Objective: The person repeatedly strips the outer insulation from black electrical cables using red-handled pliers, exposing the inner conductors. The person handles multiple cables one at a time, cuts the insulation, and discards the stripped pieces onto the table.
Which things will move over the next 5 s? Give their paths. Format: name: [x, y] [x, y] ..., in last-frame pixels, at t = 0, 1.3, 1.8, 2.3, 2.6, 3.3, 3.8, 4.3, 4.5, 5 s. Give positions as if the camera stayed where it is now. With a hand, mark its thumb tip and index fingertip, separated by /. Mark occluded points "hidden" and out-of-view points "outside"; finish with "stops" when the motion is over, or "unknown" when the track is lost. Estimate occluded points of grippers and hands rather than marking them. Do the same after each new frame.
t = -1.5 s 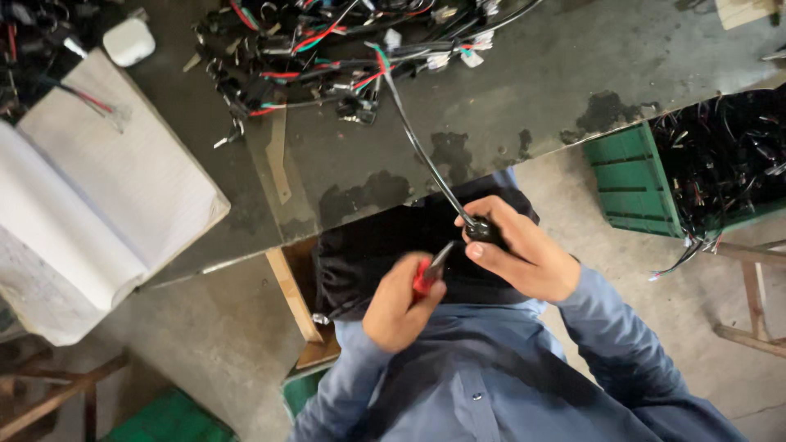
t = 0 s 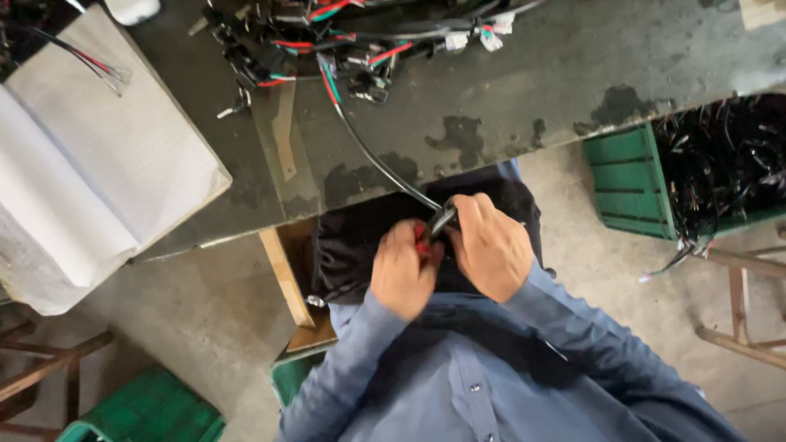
red-handled pliers: [426, 237] [458, 72] stops
black cable with key switch: hidden hidden hidden hidden [369, 0] [473, 216] [459, 202] [380, 221] [386, 234] [488, 238]
black cable with key switch: hidden hidden hidden hidden hidden [352, 140] [347, 150] [322, 146] stops
left hand: [438, 248]/[425, 231] [399, 41]/[395, 11] outside outside [334, 53]/[352, 75] [448, 239]/[450, 236] [453, 225]/[450, 237] [386, 242]/[422, 248] [401, 256]/[430, 258] [466, 247]/[462, 259]
right hand: [449, 226]/[454, 200] [489, 203]/[511, 175] [463, 230]/[474, 207] [453, 219]/[458, 198] [463, 193]/[463, 168] [532, 160]/[489, 175] [501, 191]/[489, 175] [444, 240]/[449, 212] [457, 229]/[443, 230] [597, 192]/[540, 218]

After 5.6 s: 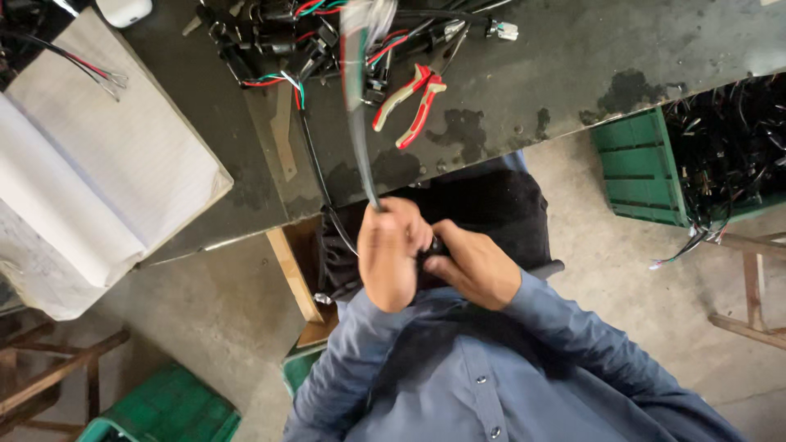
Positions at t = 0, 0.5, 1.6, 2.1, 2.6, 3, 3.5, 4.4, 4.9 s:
red-handled pliers: [421, 86] [421, 86] [421, 86] [421, 86] [421, 86] [443, 101] [458, 240] [443, 242] [451, 251]
black cable with key switch: [372, 196] [393, 191] [417, 160] [375, 176] [383, 200] [488, 102] [420, 163] [426, 156] [393, 226]
left hand: [393, 220]/[403, 223] [429, 231]/[421, 214] [431, 235]/[411, 203] [448, 244]/[447, 217] [461, 256]/[468, 239] [451, 123]/[426, 96] [474, 246]/[466, 224] [453, 247]/[438, 231] [461, 240]/[455, 219]
right hand: [432, 265]/[434, 241] [437, 251]/[432, 232] [438, 249]/[440, 218] [447, 245]/[449, 220] [465, 258]/[459, 247] [490, 197]/[496, 170] [488, 257]/[472, 219] [474, 228]/[480, 201] [487, 286]/[497, 264]

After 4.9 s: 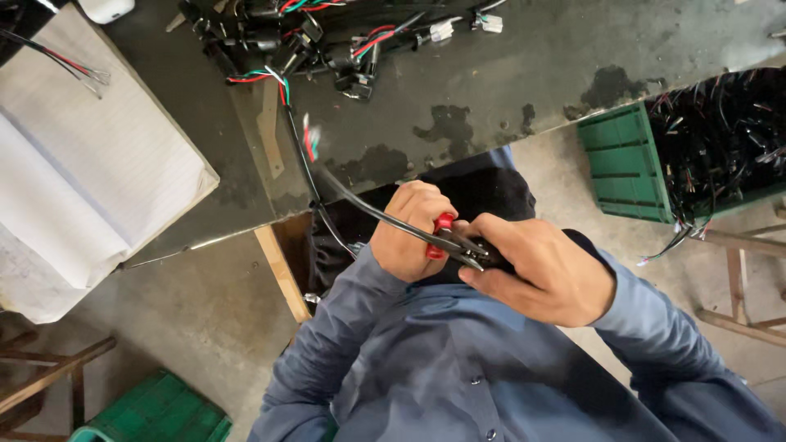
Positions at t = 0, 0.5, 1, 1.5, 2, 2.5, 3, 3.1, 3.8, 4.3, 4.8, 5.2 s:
red-handled pliers: [442, 238] [453, 209] [427, 67] [427, 67] [427, 67] [427, 67] [427, 67] [427, 67] [427, 67] [427, 67] [427, 67] [446, 92]
black cable with key switch: [384, 217] [606, 110] hidden hidden hidden hidden hidden hidden hidden hidden hidden hidden
black cable with key switch: [301, 150] [301, 150] [316, 106] [374, 204] [455, 258] [464, 243] [336, 236] [329, 222] [379, 200] [338, 225] [355, 209] [479, 98]
left hand: [452, 230]/[446, 209] [448, 208]/[443, 189] [331, 130]/[316, 121] [361, 214]/[321, 182] [453, 257]/[457, 256] [455, 255]/[449, 243] [346, 252]/[383, 250] [338, 248]/[382, 254] [419, 226]/[406, 203] [436, 242]/[436, 219] [453, 259]/[453, 240] [451, 119]/[427, 88]
right hand: [479, 274]/[489, 252] [607, 109]/[621, 84] [452, 184]/[485, 140] [419, 233]/[410, 247] [497, 220]/[487, 223] [512, 181]/[486, 206] [427, 243]/[424, 225] [423, 252]/[424, 227] [427, 243]/[426, 211] [432, 244]/[430, 223] [457, 249]/[452, 253] [488, 188]/[491, 161]

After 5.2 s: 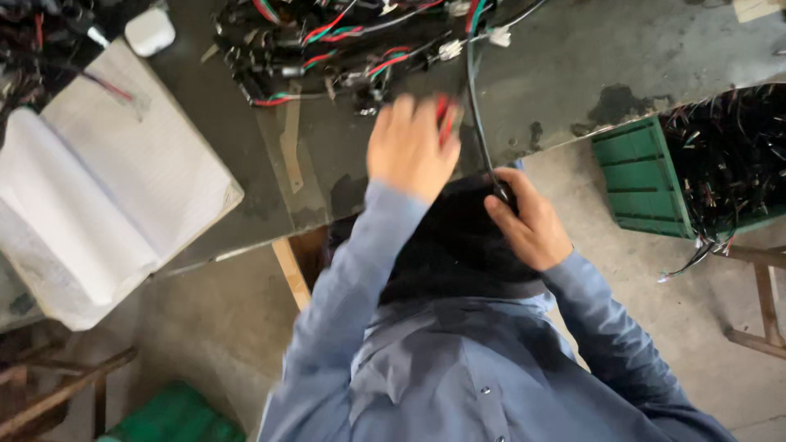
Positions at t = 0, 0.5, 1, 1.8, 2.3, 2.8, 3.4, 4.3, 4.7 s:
red-handled pliers: [445, 115] [438, 249] [423, 251] [431, 254] [404, 196] [430, 89] stops
black cable with key switch: [476, 120] [396, 203] [384, 176] [366, 243] hidden hidden hidden hidden hidden
black cable with key switch: hidden hidden hidden hidden hidden [386, 103] [440, 221] [450, 225] [423, 221]
left hand: [453, 139]/[429, 111] [454, 256]/[444, 240] [430, 264]/[419, 252] [437, 254]/[428, 237] [417, 208]/[402, 188] [399, 136]/[374, 82] [417, 257]/[425, 242] [431, 251]/[436, 236] [421, 234]/[435, 250]
right hand: [490, 205]/[493, 178] [460, 262]/[443, 230] [447, 242]/[440, 219] [463, 279]/[457, 257] [655, 89]/[774, 45] [451, 211]/[440, 171] [485, 162]/[486, 97] [451, 217]/[440, 220] [483, 204]/[456, 178]

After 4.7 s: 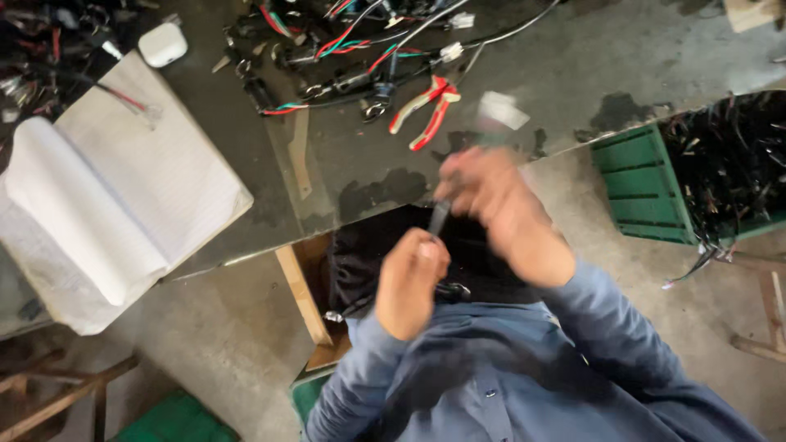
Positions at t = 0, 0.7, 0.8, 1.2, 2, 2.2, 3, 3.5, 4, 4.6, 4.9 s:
red-handled pliers: [436, 96] [436, 96] [436, 96] [436, 96] [436, 96] [436, 96] [455, 260] [430, 245] [436, 250] [441, 253] [435, 258]
black cable with key switch: [436, 223] [365, 213] [378, 199] [390, 182] [370, 219] [389, 220] [460, 160] [411, 168] [404, 167] [390, 242] [411, 179]
left hand: [432, 237]/[445, 253] [363, 236]/[394, 248] [368, 225]/[400, 238] [426, 241]/[411, 214] [446, 249]/[447, 230] [449, 265]/[456, 246] [460, 270]/[450, 251] [439, 260]/[431, 240] [440, 259]/[425, 250] [452, 242]/[440, 227] [444, 260]/[431, 248]
right hand: [498, 206]/[470, 180] [438, 271]/[432, 245] [434, 269]/[432, 239] [438, 258]/[433, 230] [454, 258]/[458, 241] [459, 262]/[458, 256] [502, 239]/[492, 206] [456, 235]/[449, 201] [462, 232]/[460, 207] [481, 289]/[476, 263] [456, 248]/[464, 227]

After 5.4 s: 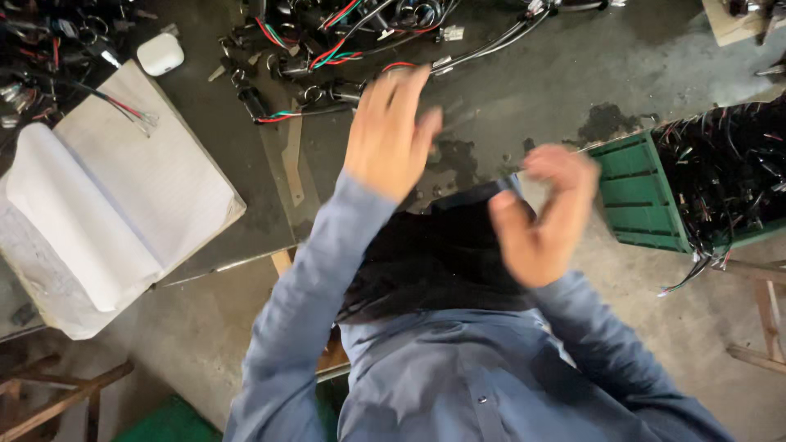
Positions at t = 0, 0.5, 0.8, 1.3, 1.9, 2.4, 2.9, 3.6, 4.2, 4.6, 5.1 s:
red-handled pliers: [416, 210] [402, 130] [402, 130] [402, 130] [402, 130] [402, 130] [402, 130] [410, 264] [419, 249] stops
black cable with key switch: hidden [471, 225] [464, 241] [359, 235] [332, 234] [374, 188] [367, 181] [443, 167] [388, 175] [382, 169] [369, 233]
left hand: [437, 131]/[423, 81] [437, 240]/[443, 223] [453, 254]/[451, 241] [329, 229]/[368, 230] [402, 232]/[384, 203] [414, 238]/[396, 206] [423, 251]/[426, 239] [426, 272]/[418, 257] [423, 258]/[412, 249] [439, 263]/[422, 251] [433, 248]/[425, 228]
right hand: [505, 194]/[537, 167] [497, 183]/[489, 169] [489, 179]/[471, 188] [425, 257]/[431, 232] [422, 245]/[423, 215] [416, 246]/[423, 223] [434, 258]/[437, 251] [463, 238]/[460, 206] [440, 237]/[436, 215] [450, 234]/[446, 205] [461, 281]/[457, 259]

